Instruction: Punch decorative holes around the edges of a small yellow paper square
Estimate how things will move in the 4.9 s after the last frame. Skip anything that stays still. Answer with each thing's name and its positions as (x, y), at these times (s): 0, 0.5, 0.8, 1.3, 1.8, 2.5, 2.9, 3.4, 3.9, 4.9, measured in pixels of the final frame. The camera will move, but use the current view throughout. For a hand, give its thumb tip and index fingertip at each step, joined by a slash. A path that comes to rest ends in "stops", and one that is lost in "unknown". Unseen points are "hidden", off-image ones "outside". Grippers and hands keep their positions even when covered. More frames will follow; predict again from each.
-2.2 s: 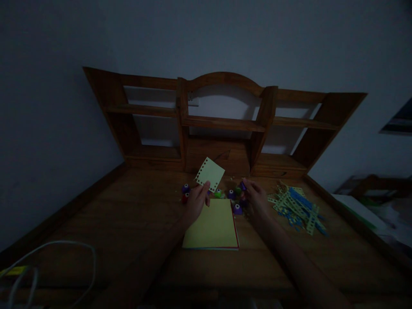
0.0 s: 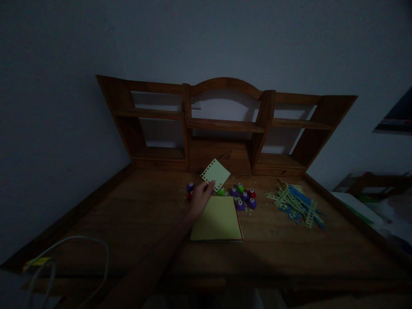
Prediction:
small yellow paper square with punched holes: (216, 174) (217, 174) (221, 177) (225, 186) (230, 192) (228, 187) (233, 185) (232, 186) (231, 186) (226, 188)
left hand: (215, 182)/(213, 191) (216, 182)/(214, 191) (217, 185)/(214, 193) (221, 190)/(220, 195) (226, 196)/(220, 205) (221, 187)/(223, 201) (225, 188)/(229, 202) (220, 186)/(226, 201) (220, 186)/(220, 194) (219, 187)/(221, 194)

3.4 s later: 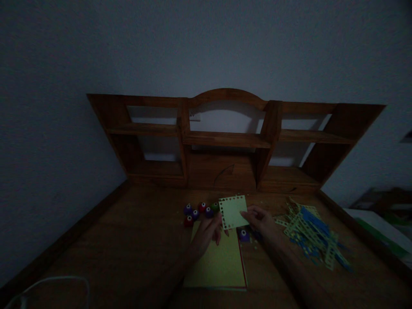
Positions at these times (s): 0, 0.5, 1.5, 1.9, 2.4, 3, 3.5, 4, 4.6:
small yellow paper square with punched holes: (234, 212) (233, 213) (227, 215) (223, 208) (223, 206) (224, 203) (221, 201) (217, 200) (216, 200)
left hand: (220, 214)/(227, 231) (220, 214)/(220, 223) (220, 215)/(222, 221) (222, 225)/(222, 212) (222, 226)/(222, 209) (221, 223)/(221, 209) (221, 221)/(221, 205) (220, 221)/(220, 205) (216, 217)/(218, 205)
right hand: (245, 213)/(245, 214) (244, 216)/(245, 215) (267, 226)/(264, 222) (259, 233)/(254, 222) stops

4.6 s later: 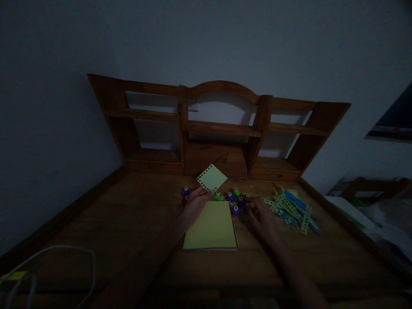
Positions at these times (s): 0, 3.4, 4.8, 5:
small yellow paper square with punched holes: (212, 179) (222, 186) (208, 181) (211, 181)
purple craft punch: (241, 202) (241, 202) (239, 184) (240, 185)
left hand: (212, 194)/(214, 185) (215, 185)/(214, 177) stops
right hand: (250, 208)/(245, 200) (267, 191)/(258, 182) (240, 187)/(238, 181) (241, 186)/(239, 180)

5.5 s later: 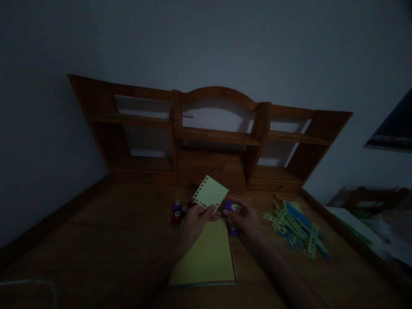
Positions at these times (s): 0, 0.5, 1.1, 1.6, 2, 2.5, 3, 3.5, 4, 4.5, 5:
small yellow paper square with punched holes: (210, 194) (214, 196) (212, 195) (212, 197) (215, 198) (216, 197) (220, 200) (221, 202) stops
purple craft punch: (230, 207) (227, 210) (225, 210) (225, 210) (226, 211) (226, 210) (225, 213) stops
left hand: (216, 207)/(216, 206) (217, 210)/(217, 210) (217, 210)/(216, 216) (217, 210)/(214, 223) (217, 211)/(216, 220) (217, 210)/(217, 217) (219, 214)/(218, 221) (220, 215)/(219, 223) stops
right hand: (227, 213)/(228, 200) (223, 216)/(226, 204) (224, 216)/(226, 205) (223, 217)/(226, 205) (224, 218)/(227, 206) (227, 213)/(228, 209) (226, 215)/(226, 215) stops

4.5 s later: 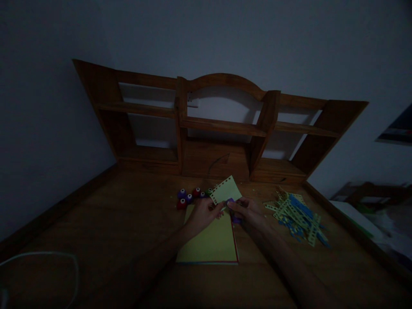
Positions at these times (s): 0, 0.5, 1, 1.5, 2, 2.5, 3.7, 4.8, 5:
small yellow paper square with punched holes: (225, 192) (226, 193) (225, 193) (215, 182) (218, 185) (217, 184) (221, 187) stops
purple craft punch: (230, 203) (231, 204) (230, 205) (233, 199) (240, 195) (232, 199) stops
left hand: (224, 203)/(224, 211) (226, 204)/(225, 212) (226, 203)/(226, 210) (218, 194)/(219, 204) (221, 197)/(218, 204) (219, 197)/(219, 198) (222, 198)/(222, 197) (222, 198)/(222, 195) (223, 199)/(223, 200)
right hand: (230, 204)/(232, 206) (230, 204)/(230, 206) (230, 204)/(230, 207) (231, 200)/(228, 198) (242, 190)/(236, 197) (230, 207)/(229, 196) (229, 206)/(227, 201) stops

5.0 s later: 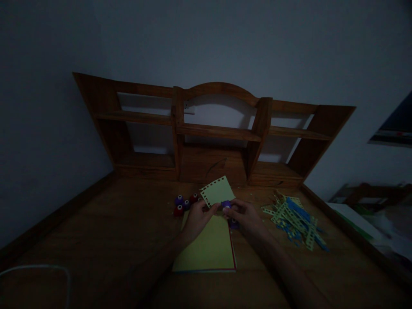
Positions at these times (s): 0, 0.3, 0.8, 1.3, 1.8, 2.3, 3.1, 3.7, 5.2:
small yellow paper square with punched holes: (218, 193) (218, 194) (220, 196) (221, 197) (220, 196) (212, 191) (213, 194) (200, 192) (201, 190)
purple craft punch: (226, 206) (227, 205) (228, 207) (228, 208) (227, 208) (231, 205) (239, 199) (251, 193) hidden
left hand: (219, 205)/(220, 205) (221, 206)/(221, 209) (224, 208)/(224, 207) (222, 210)/(225, 207) (221, 207)/(222, 214) (214, 200)/(215, 206) (217, 201)/(217, 208) (207, 195)/(216, 202) (206, 195)/(215, 201)
right hand: (226, 210)/(224, 207) (228, 207)/(227, 207) (227, 208)/(226, 207) (228, 208)/(228, 210) (227, 209)/(226, 209) (230, 203)/(227, 208) (243, 191)/(232, 205) (252, 195)/(249, 193) (237, 203)/(233, 202)

